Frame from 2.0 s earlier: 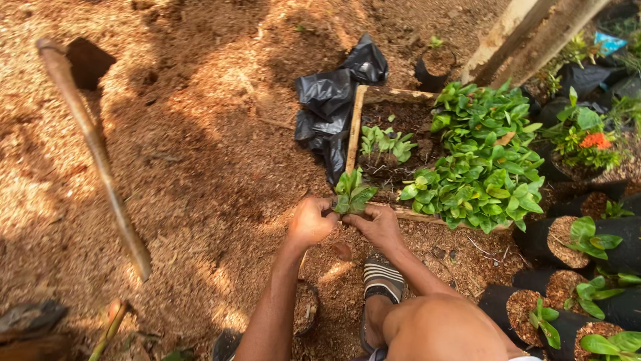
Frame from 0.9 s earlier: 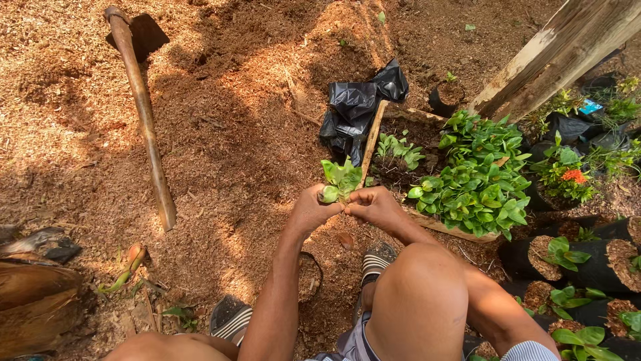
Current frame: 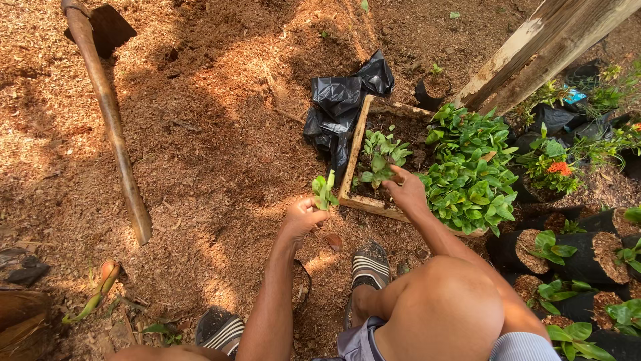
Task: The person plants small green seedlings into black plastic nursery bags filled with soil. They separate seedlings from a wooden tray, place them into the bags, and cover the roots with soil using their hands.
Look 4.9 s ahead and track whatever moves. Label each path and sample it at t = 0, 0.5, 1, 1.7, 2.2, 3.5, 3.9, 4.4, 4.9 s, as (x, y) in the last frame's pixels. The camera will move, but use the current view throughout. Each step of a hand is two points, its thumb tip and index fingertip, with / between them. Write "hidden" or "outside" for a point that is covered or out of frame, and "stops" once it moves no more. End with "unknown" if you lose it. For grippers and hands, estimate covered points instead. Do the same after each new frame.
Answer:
small green seedling bunch: (324, 192) (336, 178) (328, 173) (323, 178) (329, 186) (506, 96) (514, 102) (528, 99) (461, 96)
left hand: (328, 217)/(326, 208) (344, 202)/(343, 192) (330, 201)/(329, 198) (334, 203)/(335, 196) (339, 204)/(337, 199) (417, 159)/(420, 150) (418, 162)/(421, 161) (425, 153)/(428, 145) (377, 145)/(380, 141)
right hand: (387, 185)/(392, 170) (350, 206)/(350, 203) (343, 194)/(343, 196) (342, 206)/(338, 205) (347, 203)/(349, 202) (475, 125)/(480, 125) (480, 132)/(485, 121) (492, 123)/(495, 117) (437, 123)/(438, 123)

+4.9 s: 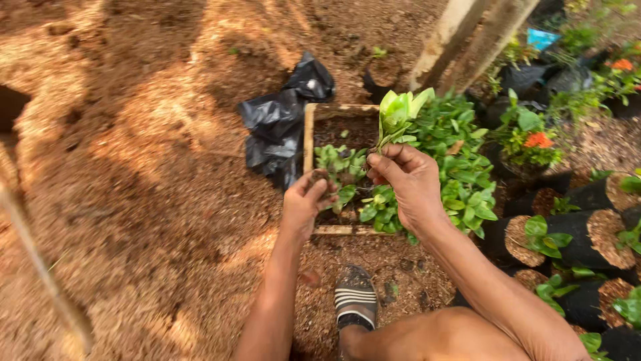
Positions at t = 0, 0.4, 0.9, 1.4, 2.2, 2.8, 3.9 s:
small green seedling bunch: (397, 120) (279, 168) (227, 206) (224, 214) (213, 223) (213, 231) (216, 239)
left hand: (324, 180)/(327, 172) (274, 223)/(278, 207) (202, 246)/(223, 230) (223, 254)/(221, 243) (220, 255)/(216, 246) (201, 260)/(209, 243) (205, 262)/(215, 237)
right hand: (375, 158)/(377, 156) (280, 206)/(279, 204) (234, 239)/(236, 238) (239, 243)/(237, 240) (229, 268)/(233, 241) (232, 270)/(226, 256) (227, 274)/(232, 266)

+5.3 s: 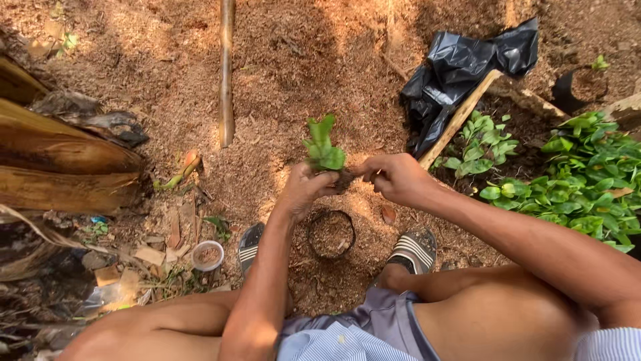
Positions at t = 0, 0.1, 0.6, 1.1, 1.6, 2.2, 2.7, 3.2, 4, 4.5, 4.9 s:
small green seedling bunch: (324, 150) (318, 166) (300, 198) (301, 205) (336, 220) (344, 237) (341, 244) (335, 245) (350, 250) stops
left hand: (338, 174)/(340, 163) (329, 188)/(328, 177) (310, 217)/(309, 208) (310, 219)/(307, 212) (331, 236)/(331, 223) (322, 247)/(336, 234) (324, 246)/(333, 235) (324, 249)/(333, 229) (320, 219)/(321, 210) (326, 219)/(329, 210) (322, 217)/(324, 217)
right hand: (381, 180)/(359, 174) (364, 205)/(355, 205) (337, 239)/(334, 232) (335, 238)/(335, 235) (340, 158)/(337, 159) (345, 195)/(344, 185) (342, 221)/(339, 196) (350, 223)/(337, 196) (348, 241)/(340, 225) (365, 222)/(356, 215) (357, 233)/(341, 219)

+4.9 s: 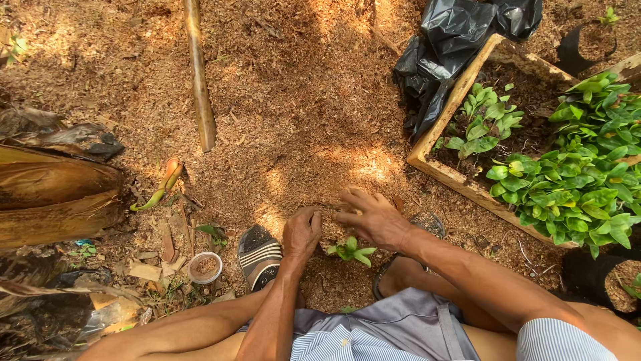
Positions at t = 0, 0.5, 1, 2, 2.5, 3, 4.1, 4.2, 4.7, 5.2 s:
small green seedling bunch: (350, 252) (350, 252) (340, 243) (332, 245) (332, 244) (335, 245) (342, 251) stops
left hand: (316, 212)/(318, 211) (314, 248)/(317, 212) (338, 249)/(332, 228) (333, 251)/(332, 220) (336, 249)/(328, 222) (314, 240)/(329, 218) (312, 219)/(315, 214) (310, 223)/(310, 225) (313, 218)/(316, 220) (324, 268)/(337, 233)
right hand: (352, 226)/(335, 214) (358, 197)/(334, 181) (353, 214)/(336, 195) (340, 246)/(331, 204) (368, 233)/(349, 218) (344, 205)/(347, 209) (338, 244)/(335, 227) (335, 244)/(331, 228) (337, 238)/(330, 219) (324, 215)/(295, 202)

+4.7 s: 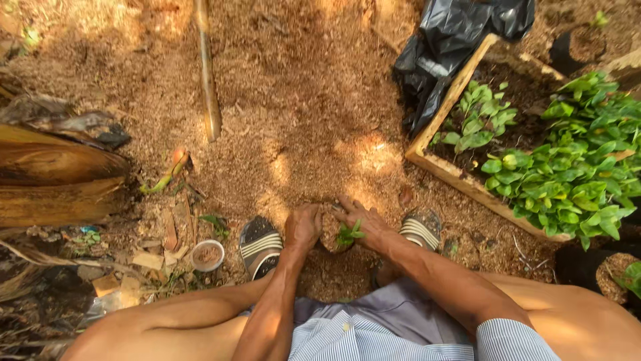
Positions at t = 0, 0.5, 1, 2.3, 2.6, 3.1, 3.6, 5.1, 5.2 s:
small green seedling bunch: (350, 234) (350, 234) (337, 233) (344, 234) (344, 234) (344, 234) (337, 228) (333, 221) (333, 221)
left hand: (317, 211)/(320, 213) (328, 256)/(341, 223) (340, 246)/(334, 225) (312, 217)/(314, 213) (312, 220)/(313, 212) (321, 240)/(331, 210) (344, 234)/(338, 229) (320, 230)/(325, 221) (321, 224)/(327, 219)
right hand: (340, 230)/(333, 212) (328, 209)/(299, 195) (340, 210)/(339, 193) (332, 239)/(330, 221) (343, 226)/(331, 211) (350, 220)/(339, 198) (364, 232)/(355, 217) (351, 237)/(347, 217) (348, 235)/(344, 215)

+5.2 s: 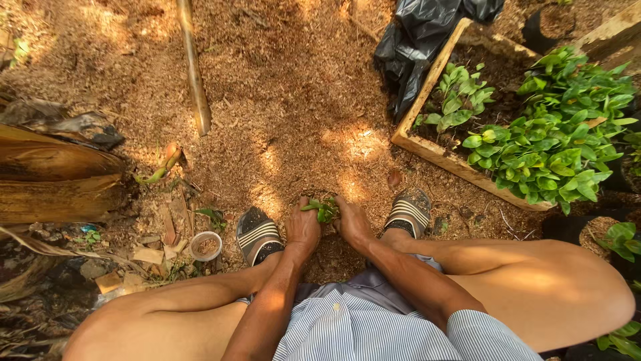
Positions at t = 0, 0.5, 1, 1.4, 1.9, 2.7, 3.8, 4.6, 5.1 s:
small green seedling bunch: (322, 210) (315, 219) (322, 226) (322, 226) (322, 226) (319, 216) (324, 229) stops
left hand: (313, 214)/(317, 209) (310, 219)/(308, 198) (302, 206)/(306, 217) (300, 206)/(299, 201) (314, 243)/(317, 208) (311, 224)/(312, 206) (303, 212)/(303, 202) (295, 218)/(295, 213) (307, 214)/(302, 206)
right hand: (339, 222)/(334, 203) (330, 231)/(334, 195) (341, 222)/(322, 207) (333, 212)/(316, 203) (329, 220)/(317, 200) (347, 217)/(335, 194) (312, 192)/(302, 188) (320, 198)/(303, 184) (334, 198)/(320, 197)

